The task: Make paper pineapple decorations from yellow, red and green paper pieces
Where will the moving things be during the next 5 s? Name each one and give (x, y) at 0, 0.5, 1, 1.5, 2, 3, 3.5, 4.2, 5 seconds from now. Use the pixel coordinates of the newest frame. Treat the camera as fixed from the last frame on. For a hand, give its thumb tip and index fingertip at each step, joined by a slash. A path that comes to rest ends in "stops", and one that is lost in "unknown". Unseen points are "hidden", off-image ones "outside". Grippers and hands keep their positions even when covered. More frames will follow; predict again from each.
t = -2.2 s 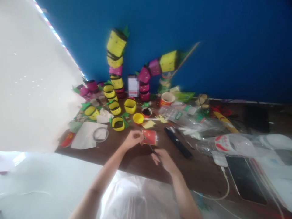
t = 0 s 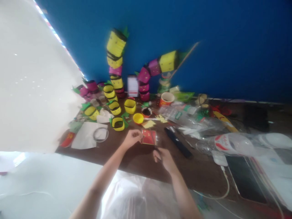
black-handled scissors: (157, 150) (170, 149) (170, 150) (170, 151) (172, 152) (167, 152) stops
black utility knife: (178, 143) (178, 143) (178, 143) (178, 143) (178, 143) (176, 141) (177, 142) (176, 142) (185, 126)
white tape roll: (101, 134) (101, 134) (101, 134) (101, 134) (101, 134) (101, 134) (99, 135) (97, 135) (166, 136)
left hand: (144, 135)/(142, 138) (142, 134)/(143, 136) (144, 136)/(146, 136) (147, 137)/(146, 136) (148, 135)/(147, 138) (149, 122)/(153, 120) (110, 122)/(113, 118) (97, 145)/(98, 142) (157, 141)/(160, 140)
right hand: (153, 150)/(156, 159) (166, 150)/(172, 159) (166, 152)/(173, 161) (166, 153)/(173, 162) (168, 154)/(174, 164) (181, 149)/(178, 145) (183, 148)/(183, 144) (183, 147)/(182, 141) (173, 134)/(179, 129)

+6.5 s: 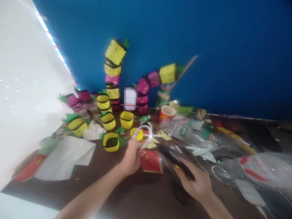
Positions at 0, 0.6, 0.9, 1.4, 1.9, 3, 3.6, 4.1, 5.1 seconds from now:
right hand: (177, 166)/(175, 158) (176, 165)/(173, 157) (176, 165)/(174, 157) (176, 165)/(172, 157) (176, 164)/(172, 156) (177, 166)/(172, 157) (178, 167)/(173, 158) (181, 162)/(178, 154) (178, 169)/(173, 161)

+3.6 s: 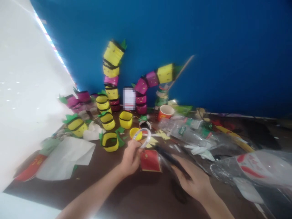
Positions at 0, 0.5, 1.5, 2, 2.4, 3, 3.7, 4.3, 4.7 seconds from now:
black utility knife: (172, 161) (176, 156) (173, 165) (173, 165) (173, 164) (175, 164) (178, 146) stops
white tape roll: (142, 139) (138, 136) (142, 138) (142, 138) (141, 138) (142, 140) (141, 138) (156, 154) (155, 155)
left hand: (140, 149)/(142, 151) (138, 148)/(141, 148) (142, 151)/(142, 152) (141, 151)/(142, 152) (140, 150)/(141, 151) (139, 150)/(140, 151) (140, 151)/(141, 152) (156, 170)/(157, 169) (157, 169)/(159, 168)
right hand: (176, 165)/(171, 156) (179, 160)/(176, 152) (176, 167)/(171, 159) (176, 167)/(172, 159) (175, 166)/(171, 158) (177, 166)/(173, 157) (184, 155)/(181, 143) (174, 166)/(170, 164) (171, 166)/(167, 165)

